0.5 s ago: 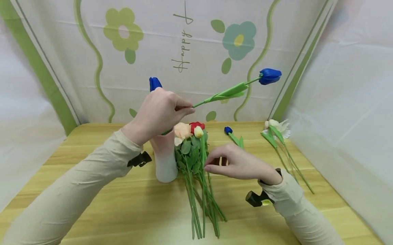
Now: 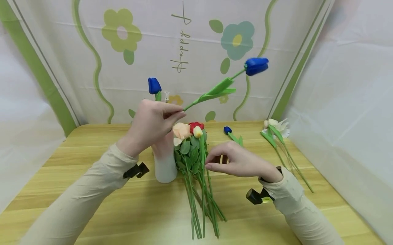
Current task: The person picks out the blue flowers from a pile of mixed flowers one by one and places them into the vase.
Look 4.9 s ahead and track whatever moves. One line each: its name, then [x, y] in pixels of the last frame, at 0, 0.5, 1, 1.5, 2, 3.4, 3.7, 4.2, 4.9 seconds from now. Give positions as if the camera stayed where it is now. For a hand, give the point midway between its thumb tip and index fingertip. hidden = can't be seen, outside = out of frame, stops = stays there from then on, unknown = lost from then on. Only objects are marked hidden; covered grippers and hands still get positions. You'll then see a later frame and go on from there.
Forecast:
blue tulip: [198, 101] [175, 100] [164, 122] [159, 125] stops
left hand: [184, 114] [167, 115] [156, 119] [162, 131] stops
right hand: [207, 170] [208, 169] [210, 167] [225, 149] [243, 148] [249, 157] [250, 156] [250, 154] [246, 148]

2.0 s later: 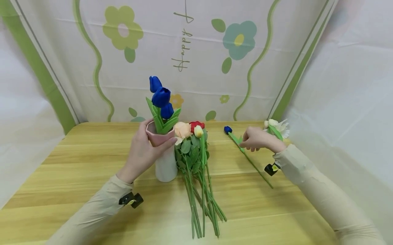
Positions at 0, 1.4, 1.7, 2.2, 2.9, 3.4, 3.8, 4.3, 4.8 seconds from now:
blue tulip: [243, 150] [242, 151] [243, 150] [243, 149] [241, 142] [237, 140] [233, 135] [227, 122] [230, 120]
right hand: [244, 148] [250, 157] [250, 156] [250, 154] [247, 148] [241, 146] [236, 141] [229, 128] [231, 126]

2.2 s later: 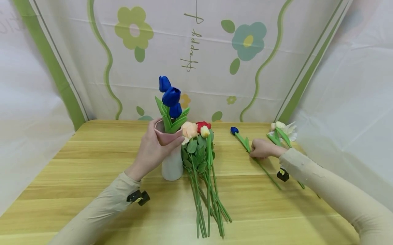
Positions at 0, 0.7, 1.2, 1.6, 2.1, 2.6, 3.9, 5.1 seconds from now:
blue tulip: [249, 151] [247, 144] [244, 141] [240, 137] [235, 124] [240, 123] [253, 124] [233, 143]
left hand: [172, 129] [172, 129] [172, 129] [171, 129] [172, 129] [172, 129] [152, 125] [216, 152]
right hand: [256, 156] [253, 150] [247, 148] [242, 143] [236, 130] [238, 128] [246, 129] [220, 148]

